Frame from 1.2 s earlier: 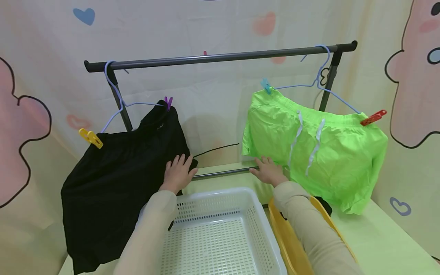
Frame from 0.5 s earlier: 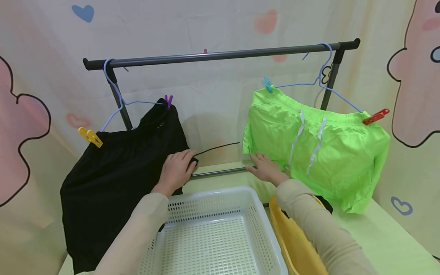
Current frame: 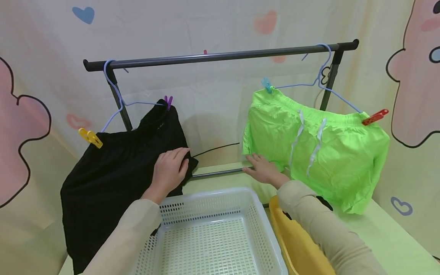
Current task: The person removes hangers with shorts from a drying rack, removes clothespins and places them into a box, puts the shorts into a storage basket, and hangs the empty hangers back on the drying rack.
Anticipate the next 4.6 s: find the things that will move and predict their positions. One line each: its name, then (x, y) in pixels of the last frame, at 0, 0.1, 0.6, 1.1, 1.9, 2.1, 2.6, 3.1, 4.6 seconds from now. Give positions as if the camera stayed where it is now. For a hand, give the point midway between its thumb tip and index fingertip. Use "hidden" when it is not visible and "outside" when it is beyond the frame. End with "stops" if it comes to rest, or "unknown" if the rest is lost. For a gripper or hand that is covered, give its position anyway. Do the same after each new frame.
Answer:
black shorts: (122, 182) (122, 182) (122, 182) (122, 182) (122, 182) (122, 182) (133, 184) (135, 182) (133, 179)
purple clothespin: (168, 102) (168, 102) (168, 102) (168, 102) (168, 102) (168, 102) (172, 103) (176, 102) (180, 104)
yellow clothespin: (91, 138) (91, 138) (91, 138) (91, 138) (91, 138) (91, 138) (84, 136) (84, 137) (80, 134)
left hand: (193, 153) (193, 154) (190, 162) (173, 163) (132, 154) (123, 153) (104, 149) (95, 148) (86, 146)
right hand: (245, 160) (245, 160) (243, 165) (243, 168) (246, 174) (247, 176) (250, 179) (253, 180) (256, 179)

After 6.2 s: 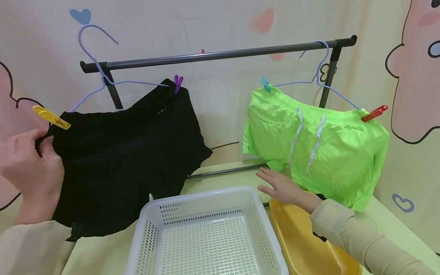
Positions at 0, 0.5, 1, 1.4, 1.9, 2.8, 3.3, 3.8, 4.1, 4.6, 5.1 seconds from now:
black shorts: (124, 163) (123, 167) (127, 161) (135, 152) (151, 175) (172, 204) (171, 210) (172, 211) (174, 212) (178, 216) (183, 222)
blue wire hanger: (107, 82) (100, 81) (100, 75) (91, 62) (104, 76) (143, 125) (158, 134) (161, 137) (163, 140) (168, 148) (179, 159)
purple clothespin: (178, 83) (185, 83) (194, 76) (205, 58) (224, 78) (244, 136) (246, 148) (242, 147) (242, 150) (244, 160) (251, 172)
yellow clothespin: (52, 117) (36, 119) (34, 118) (21, 112) (34, 123) (79, 154) (99, 159) (107, 164) (111, 167) (119, 173) (132, 180)
left hand: (57, 132) (46, 137) (48, 137) (46, 132) (53, 143) (91, 167) (106, 171) (114, 175) (118, 178) (125, 184) (136, 190)
right hand: (257, 177) (259, 175) (259, 175) (260, 174) (261, 173) (264, 159) (261, 153) (256, 155) (255, 157) (254, 165) (256, 177)

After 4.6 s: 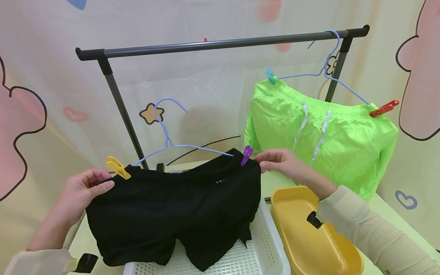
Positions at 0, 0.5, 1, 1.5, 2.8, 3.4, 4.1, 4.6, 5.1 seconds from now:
black shorts: (179, 212) (184, 218) (188, 222) (188, 229) (189, 233) stops
blue wire hanger: (168, 143) (180, 154) (188, 163) (191, 173) (194, 181) stops
purple clothespin: (247, 156) (254, 168) (260, 179) (261, 189) (261, 197) (260, 198) (262, 195) (272, 190) (282, 191)
yellow clothespin: (118, 168) (132, 175) (142, 183) (147, 193) (151, 200) stops
left hand: (124, 179) (136, 185) (145, 190) (151, 200) (154, 207) stops
right hand: (257, 161) (259, 173) (266, 185) (268, 194) (263, 189) (263, 188) (264, 185) (273, 181) (282, 182)

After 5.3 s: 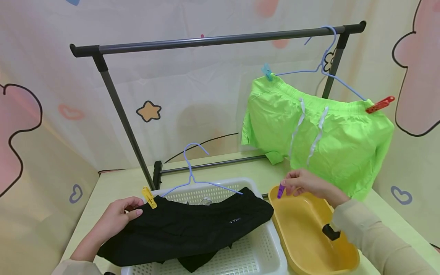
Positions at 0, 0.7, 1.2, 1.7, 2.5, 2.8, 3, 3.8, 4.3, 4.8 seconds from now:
purple clothespin: (280, 191) (283, 203) (283, 207) (280, 210) stops
right hand: (281, 183) (282, 193) (281, 198) (279, 201) (278, 200) (278, 200) (279, 199) (283, 193) (277, 182) (271, 178)

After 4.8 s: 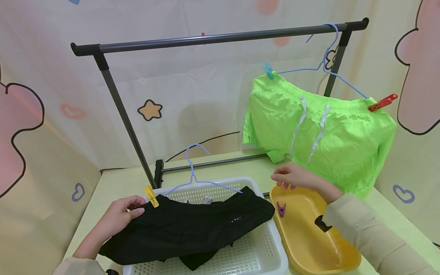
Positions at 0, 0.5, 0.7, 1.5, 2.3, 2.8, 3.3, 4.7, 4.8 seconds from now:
right hand: (272, 177) (260, 170) (256, 168) (234, 170) (214, 175) (201, 178) (186, 179) (157, 186) (157, 187)

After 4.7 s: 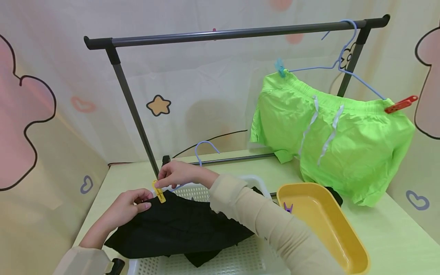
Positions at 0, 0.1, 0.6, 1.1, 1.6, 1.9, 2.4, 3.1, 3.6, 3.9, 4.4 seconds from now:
blue wire hanger: (201, 168) (201, 168) (201, 170) (202, 173) (203, 172) (203, 172) (204, 171) (202, 177) stops
yellow clothespin: (159, 192) (159, 192) (159, 192) (159, 193) (160, 190) (160, 187) (160, 181) (168, 166) (176, 165) (186, 165) (207, 170)
right hand: (165, 182) (165, 183) (163, 183) (163, 183) (165, 180) (165, 177) (167, 171) (175, 155) (181, 154) (189, 155) (209, 159)

